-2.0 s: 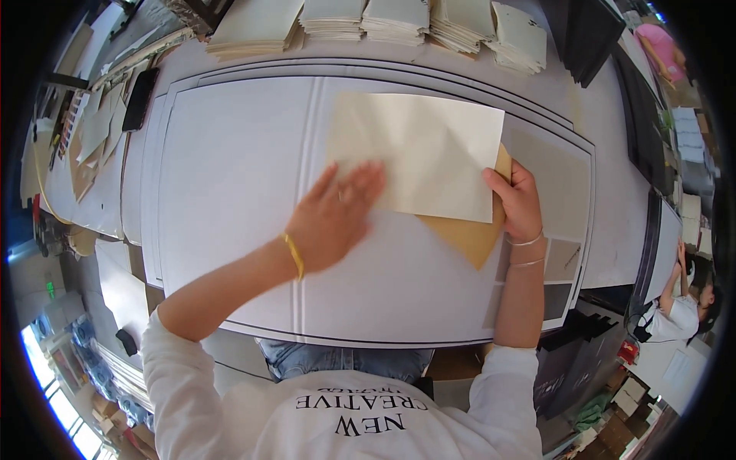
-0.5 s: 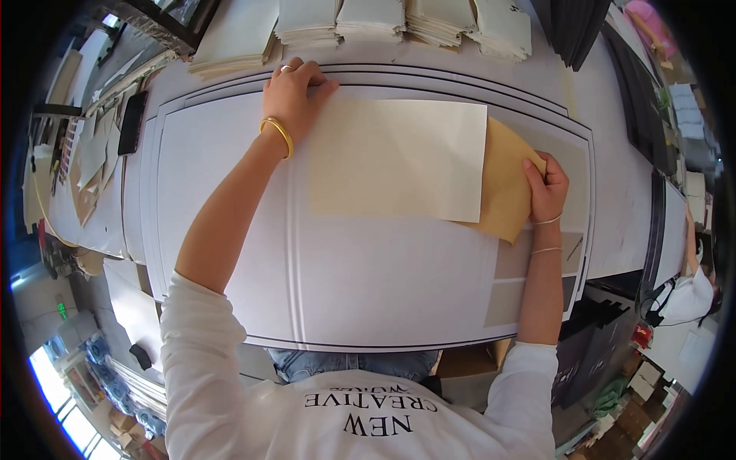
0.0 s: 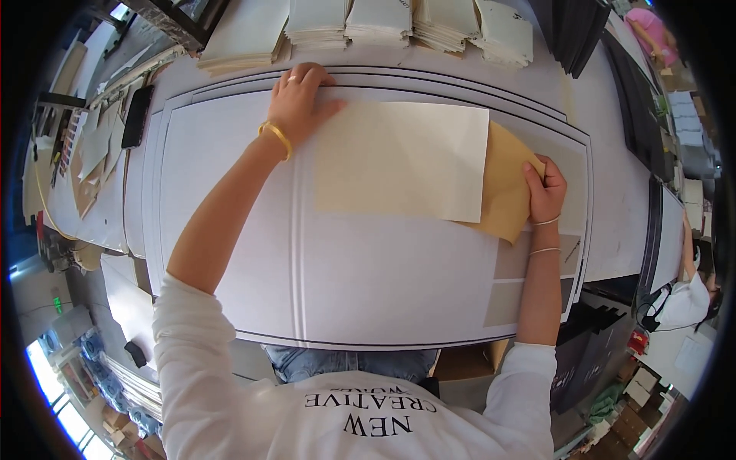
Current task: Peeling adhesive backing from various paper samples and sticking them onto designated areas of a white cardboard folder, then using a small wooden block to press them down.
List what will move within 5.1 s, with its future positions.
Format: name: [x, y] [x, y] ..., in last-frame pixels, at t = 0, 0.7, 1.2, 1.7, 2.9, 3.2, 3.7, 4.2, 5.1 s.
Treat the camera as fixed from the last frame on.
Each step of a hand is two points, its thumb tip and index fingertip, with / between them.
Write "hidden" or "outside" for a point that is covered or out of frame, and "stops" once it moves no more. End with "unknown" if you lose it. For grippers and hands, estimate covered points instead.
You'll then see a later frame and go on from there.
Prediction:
large tan backing paper: [506, 184] [503, 181] [500, 174] [517, 178] [542, 153] [538, 147] [590, 188] [501, 327] hidden
left hand: [334, 104]/[327, 79] [383, 187]/[386, 137] [399, 161]/[396, 117] [426, 125]/[435, 91] [438, 219]/[466, 181] [438, 162]/[448, 120] [435, 234]/[442, 169] [420, 261]/[442, 221] [308, 43]/[309, 19]
right hand: [523, 163]/[524, 155] [523, 162]/[523, 155] [527, 159]/[528, 153] [555, 170]/[554, 165] [576, 168]/[576, 161] [574, 164]/[575, 156] [604, 217]/[599, 206] [507, 333]/[503, 333] [576, 321]/[593, 323]

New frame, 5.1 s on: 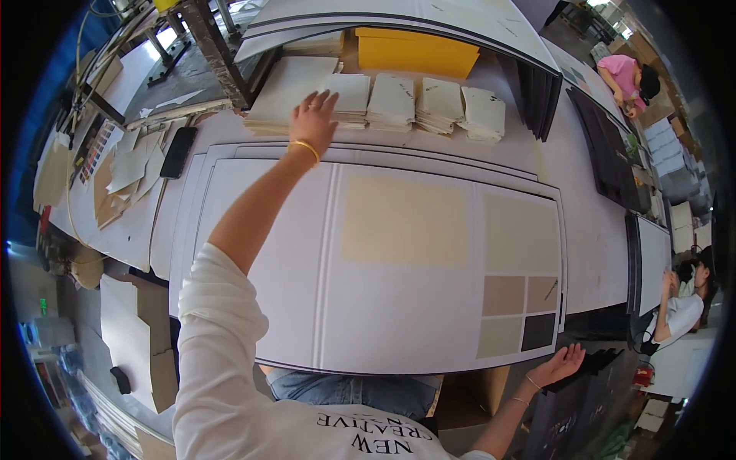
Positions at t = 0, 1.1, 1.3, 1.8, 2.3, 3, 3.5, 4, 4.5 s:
small plain white sample: hidden hidden [387, 334] [376, 326] [377, 325] [378, 326] [374, 355] [366, 370] [370, 345]
small tan backing paper: hidden hidden [386, 337] [378, 328] [379, 327] [380, 328] [389, 345] [368, 352] [397, 325]
left hand: [334, 121]/[337, 101] [314, 172]/[315, 170] [370, 318]/[371, 315] [361, 329]/[366, 315] [356, 338]/[363, 321] [358, 343]/[368, 326] [356, 350]/[351, 348] [357, 355]/[354, 349] [321, 333]/[319, 332]
right hand: [565, 349]/[582, 348] [437, 330]/[456, 307] [404, 332]/[433, 303] [371, 329]/[386, 327] [367, 332]/[372, 330] [366, 336]/[377, 334] [393, 350]/[391, 333] [370, 362]/[380, 335] [408, 344]/[407, 337]

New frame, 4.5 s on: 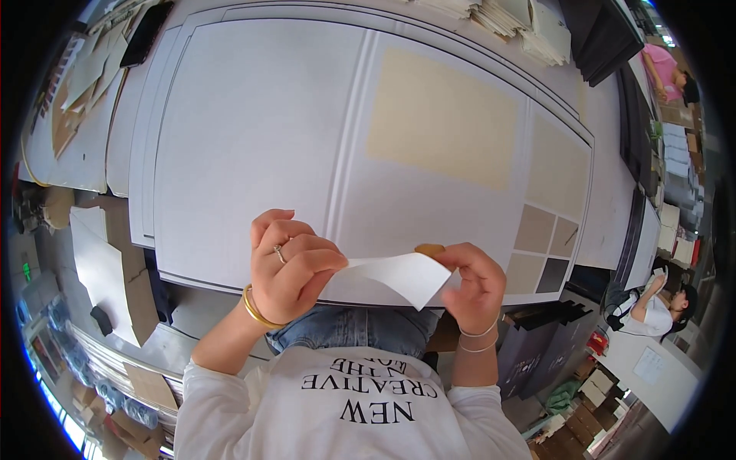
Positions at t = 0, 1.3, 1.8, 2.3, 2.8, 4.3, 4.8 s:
small plain white sample: [400, 276] [399, 199] [398, 199] [401, 200] stops
small tan backing paper: [430, 250] [445, 236] [445, 237] [443, 235] [479, 215] hidden hidden
left hand: [333, 257]/[336, 258] [359, 276]/[367, 232] [361, 273]/[366, 227] [389, 265]/[397, 210] [399, 261]/[398, 202] [425, 286]/[441, 231] [381, 294]/[402, 247]
right hand: [441, 274]/[444, 266] [439, 194]/[443, 194] [437, 194]/[444, 198] [434, 193]/[443, 199] [495, 199]/[501, 200] [581, 273]/[595, 275] [469, 5]/outside

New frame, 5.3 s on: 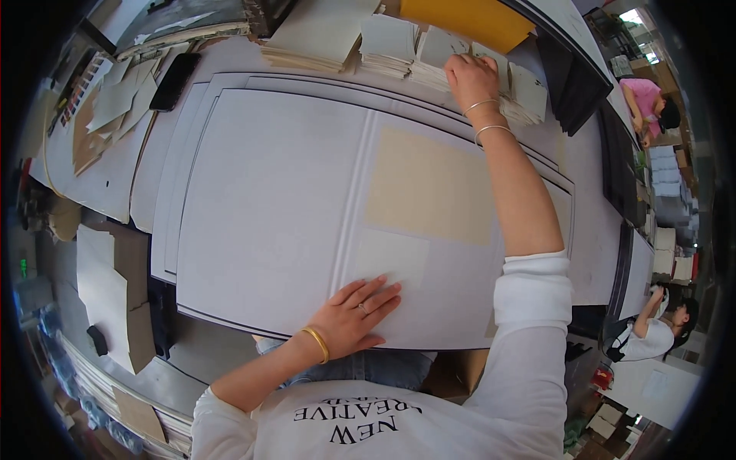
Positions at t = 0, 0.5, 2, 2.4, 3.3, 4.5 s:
small white sample with printed text: hidden [420, 258] [446, 317] [438, 348] [457, 292] [459, 268]
small tan backing paper: hidden [416, 258] [438, 313] [430, 334] [479, 315] [480, 291]
left hand: [380, 340]/[397, 299] [379, 317]/[374, 284] [411, 325]/[426, 303] [415, 333]/[428, 325] [400, 307]/[412, 274] [401, 315]/[423, 290]
right hand: [449, 67]/[452, 71] [461, 244]/[465, 243] [418, 317]/[434, 317] [430, 338]/[439, 334] [483, 293]/[485, 291] [480, 263]/[481, 262]

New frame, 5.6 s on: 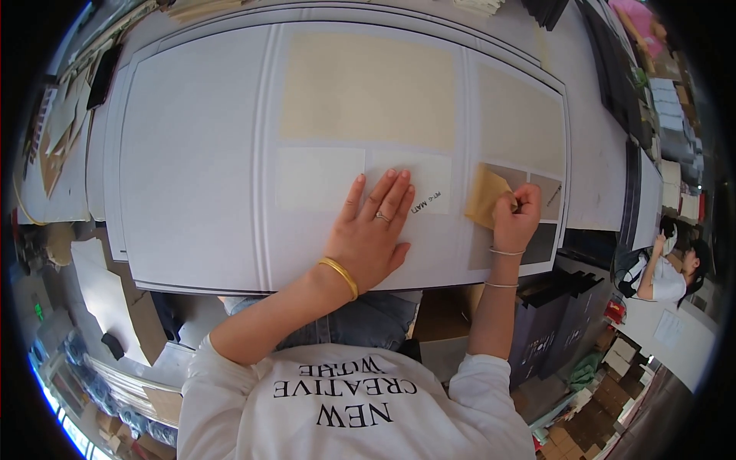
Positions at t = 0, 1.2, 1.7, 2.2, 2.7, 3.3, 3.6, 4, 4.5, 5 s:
small tan backing paper: [486, 197] [482, 285] hidden hidden hidden hidden hidden hidden hidden hidden
small ivory sample with printed text: hidden hidden hidden hidden [450, 13] [362, 258] [367, 247] [362, 253] [355, 250] [354, 252]
small tan backing paper: hidden hidden hidden hidden [451, 16] [362, 262] [369, 251] [365, 256] [358, 253] [357, 254]
left hand: [406, 243]/[411, 187] [374, 294]/[380, 224] unknown
right hand: [502, 191]/[510, 192] [500, 279]/[497, 280] [536, 58]/[541, 44] outside [489, 28]/[494, 26] [383, 245]/[410, 251] [340, 259]/[362, 257] [342, 265]/[353, 267] [333, 267]/[348, 267] [340, 266]/[350, 271]

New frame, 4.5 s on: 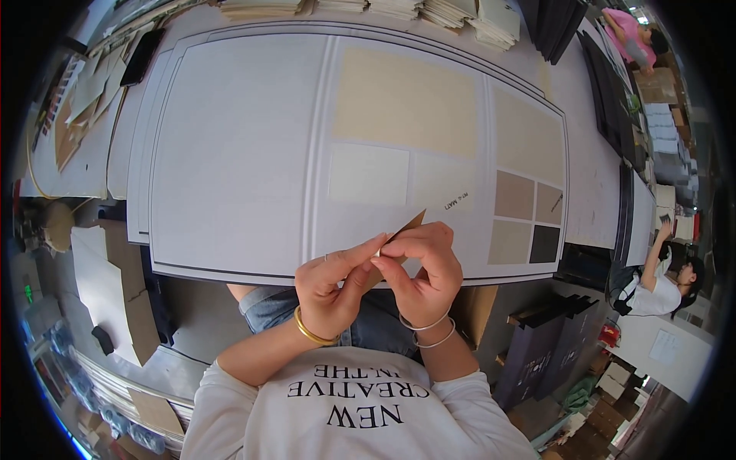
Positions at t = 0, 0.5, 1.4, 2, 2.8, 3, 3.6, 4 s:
small ivory sample with printed text: [394, 240] [393, 243] [382, 285] [381, 235] stops
small tan backing paper: [397, 243] [395, 245] [409, 258] [417, 265] [415, 263] [415, 264] [413, 264] [428, 236]
left hand: [365, 261]/[379, 236] [365, 264]/[380, 239] [318, 274]/[315, 277] [322, 291]/[335, 272] [327, 291]/[341, 267] [329, 288]/[340, 267] [343, 297]/[349, 256] [377, 297]/[375, 231]
right hand: [374, 255]/[390, 253] [379, 255]/[391, 257] [412, 283]/[422, 279] [411, 233]/[414, 229] [408, 233]/[412, 231] [408, 234]/[412, 231] [405, 233]/[410, 231] [450, 231]/[454, 230]

